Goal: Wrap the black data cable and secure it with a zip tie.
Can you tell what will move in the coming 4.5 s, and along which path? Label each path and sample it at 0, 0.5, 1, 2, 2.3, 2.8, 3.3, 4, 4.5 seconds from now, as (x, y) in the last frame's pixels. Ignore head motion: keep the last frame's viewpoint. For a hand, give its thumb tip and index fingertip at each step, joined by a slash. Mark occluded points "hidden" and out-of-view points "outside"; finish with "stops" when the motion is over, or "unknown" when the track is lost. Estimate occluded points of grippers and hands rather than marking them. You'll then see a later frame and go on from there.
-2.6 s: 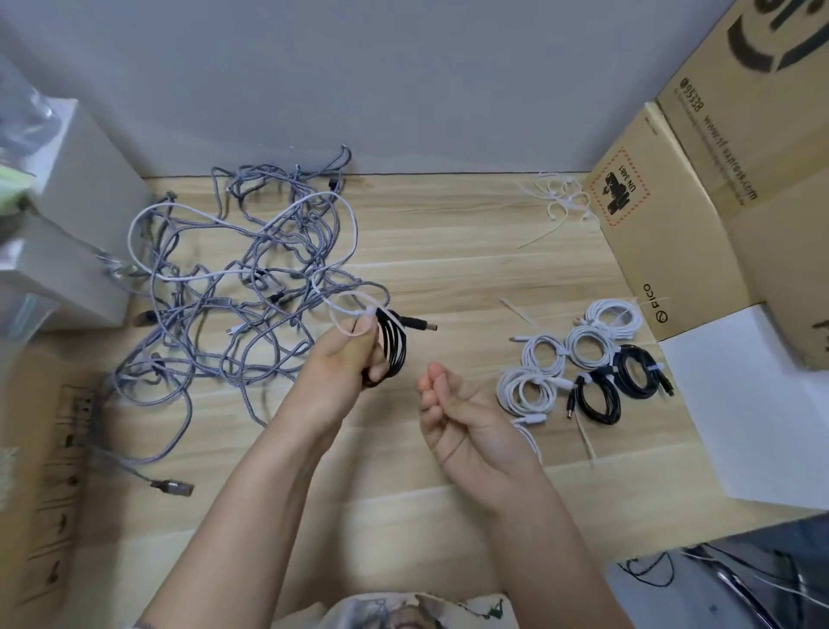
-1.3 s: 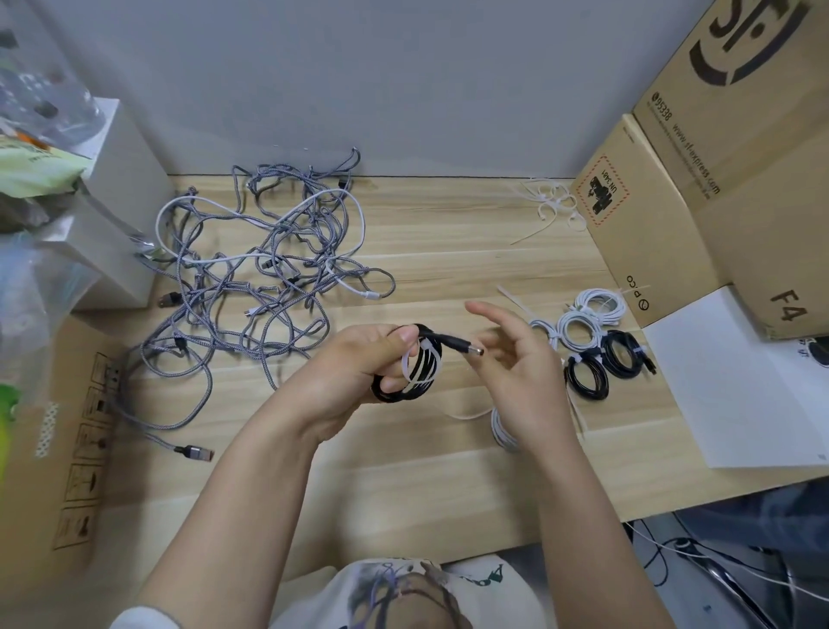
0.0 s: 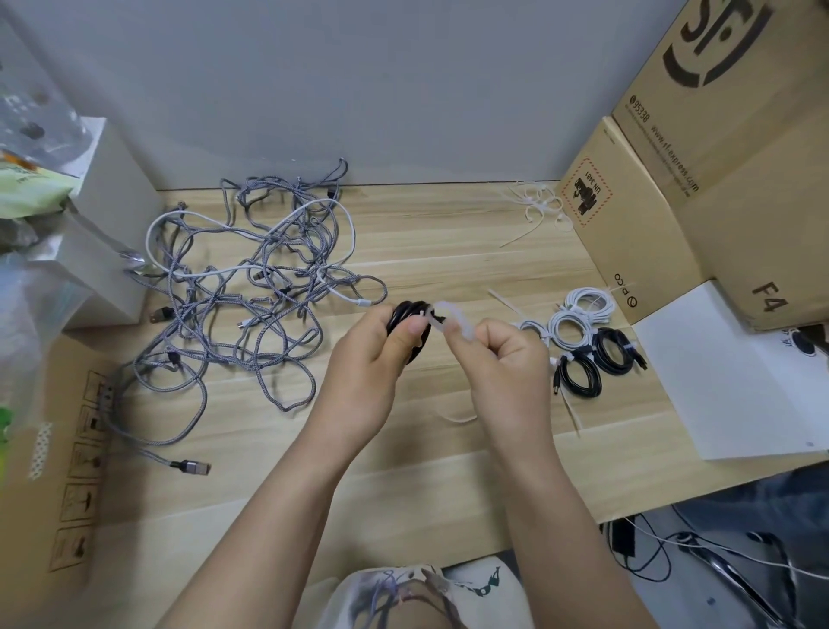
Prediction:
black data cable: (409, 323) (400, 319) (409, 317) (412, 313) (420, 310) (419, 321) (431, 333) (444, 334) (441, 329)
translucent white zip tie: (447, 314) (414, 316) (434, 328) (434, 327) (432, 322) (427, 330) (501, 311) (452, 315) (449, 316)
left hand: (427, 312)/(423, 338) (402, 297)/(423, 318) (420, 309)/(411, 343) (424, 314)/(409, 345) (426, 314)/(416, 345) (422, 308)/(420, 341) (427, 304)/(426, 344) (444, 310)/(460, 333) (443, 305)/(456, 330)
right hand: (434, 315)/(493, 365) (417, 339)/(446, 385) (430, 333)/(436, 363) (438, 315)/(452, 353) (440, 324)/(440, 351) (434, 329)/(437, 352) (520, 298)/(455, 329) (478, 318)/(509, 375) (476, 319)/(503, 375)

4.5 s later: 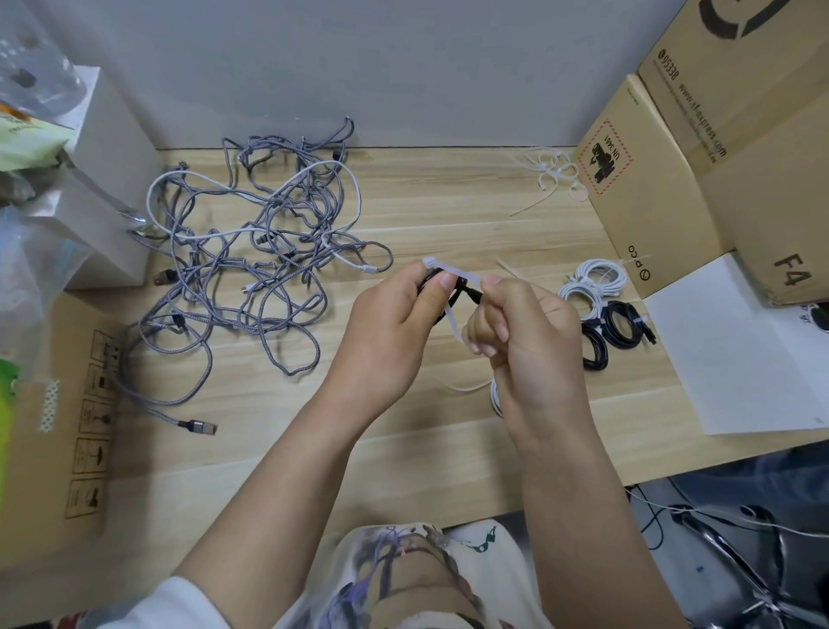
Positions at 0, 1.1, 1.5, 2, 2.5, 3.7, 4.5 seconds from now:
black data cable: (448, 293) (489, 372) (470, 353) (436, 318) (428, 308) (466, 293) (475, 312)
translucent white zip tie: (457, 279) (487, 335) (462, 307) (469, 237) (461, 250) (476, 315) (476, 326)
left hand: (451, 268)/(464, 294) (495, 331)/(473, 373) (469, 335)/(465, 361) (449, 314)/(447, 323) (426, 309)/(426, 318) (466, 311)/(486, 334) (466, 319)/(495, 336)
right hand: (485, 282)/(512, 339) (473, 286)/(471, 296) (494, 255)/(460, 264) (466, 249)/(443, 272) (459, 277)/(451, 305) (510, 288)/(518, 304) (481, 319)/(496, 336)

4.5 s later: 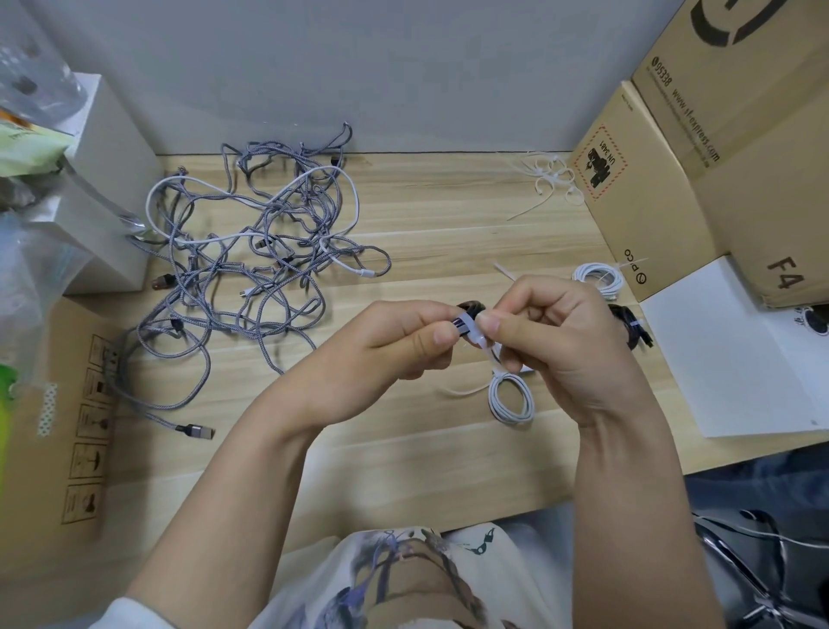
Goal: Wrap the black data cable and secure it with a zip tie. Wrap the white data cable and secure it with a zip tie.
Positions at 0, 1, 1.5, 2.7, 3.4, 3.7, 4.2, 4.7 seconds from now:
black data cable: (470, 315) (473, 365) hidden (417, 394) (467, 346) (474, 365) (495, 352) (495, 352)
translucent white zip tie: (471, 328) (456, 348) hidden (417, 377) (466, 341) (481, 359) (465, 352) (448, 344)
left hand: (461, 322)/(490, 338) (462, 355)/(475, 376) (482, 348)/(492, 365) (404, 378)/(400, 379) (443, 347)/(451, 336) (450, 355)/(455, 340) (351, 305)/(354, 293) (349, 277)/(364, 276)
right hand: (476, 322)/(491, 338) (447, 339)/(442, 333) (408, 327)/(403, 343) (413, 386)/(412, 383) (463, 361)/(481, 338) (463, 359)/(468, 331) (381, 298)/(376, 267) (354, 310)/(345, 316)

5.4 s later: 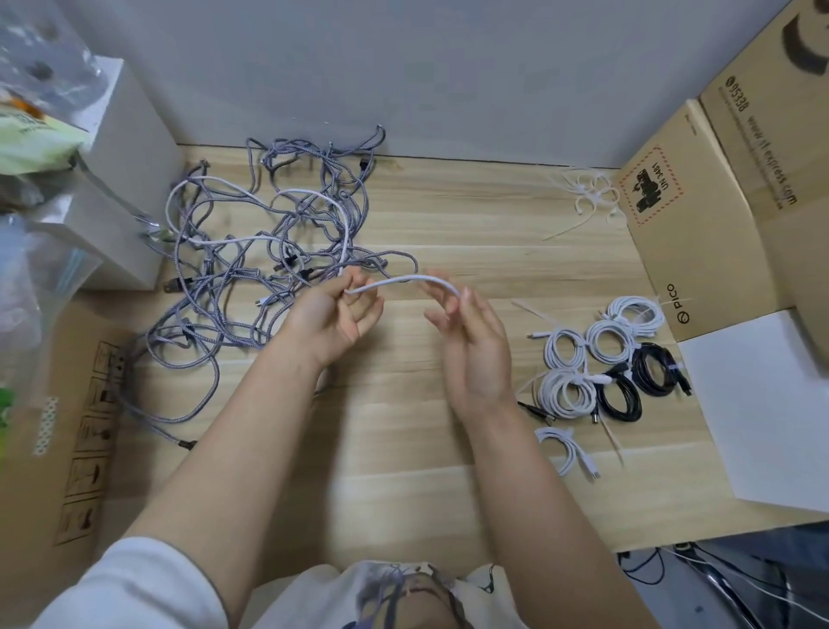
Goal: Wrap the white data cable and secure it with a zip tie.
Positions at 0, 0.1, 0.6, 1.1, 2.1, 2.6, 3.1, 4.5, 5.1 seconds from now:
white data cable: (339, 240) (343, 243) (333, 241) (374, 275) (422, 318) (459, 259) (456, 302) (484, 329) (465, 371)
left hand: (358, 276)/(361, 272) (366, 280)/(367, 275) (372, 250)/(402, 254) (371, 259)/(378, 272) (396, 280)/(407, 287) (314, 199)/(328, 217) (427, 271)/(434, 292) (368, 351)/(391, 290) (394, 321)/(418, 348)
right hand: (451, 288)/(439, 311) (452, 264)/(452, 303) (418, 292)/(417, 300) (392, 298)/(425, 329) (383, 297)/(378, 322) (402, 270)/(434, 309) (424, 253)/(392, 317) (476, 319)/(467, 345) (420, 377)/(429, 414)

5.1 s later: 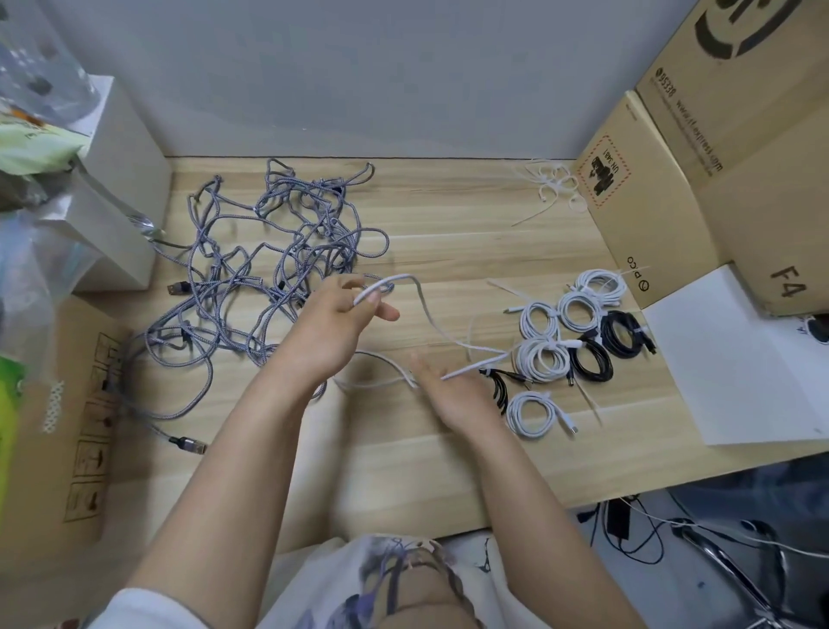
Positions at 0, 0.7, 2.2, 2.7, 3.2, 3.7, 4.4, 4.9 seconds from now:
white data cable: (447, 344) (421, 302) (396, 332) (425, 312) (426, 247) (384, 255) (431, 322) (412, 264)
left hand: (375, 286)/(398, 310) (405, 273)/(425, 278) (391, 292)/(409, 257) (435, 283)/(408, 344) (421, 230)/(476, 229) (403, 244)/(424, 205) (439, 283)/(424, 352) (403, 247)/(449, 285)
right hand: (402, 340)/(415, 382) (417, 273)/(422, 243) (362, 336)/(373, 324) (426, 285)/(451, 269) (442, 247)/(432, 292) (372, 328)/(371, 365) (400, 333)/(437, 323) (439, 261)/(438, 283)

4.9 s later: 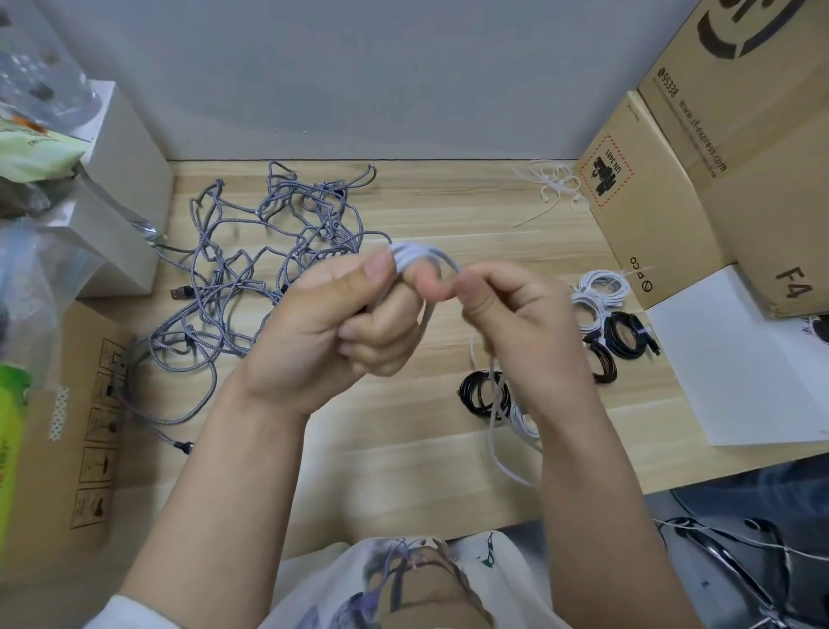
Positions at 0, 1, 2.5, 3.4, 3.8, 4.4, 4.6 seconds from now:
white data cable: (418, 272) (414, 310) (409, 352) (398, 282) (419, 301) (451, 335) (488, 293)
left hand: (410, 256)/(457, 294) (414, 266)/(430, 348) (427, 292)/(428, 388) (422, 249)/(442, 259) (448, 287)/(440, 333) (495, 308)/(440, 370) (508, 248)/(448, 312)
right hand: (445, 268)/(444, 290) (430, 294)/(423, 334) (397, 344)/(417, 362) (390, 351)/(428, 384) (414, 337)/(414, 353) (461, 268)/(446, 355) (505, 227)/(477, 301)

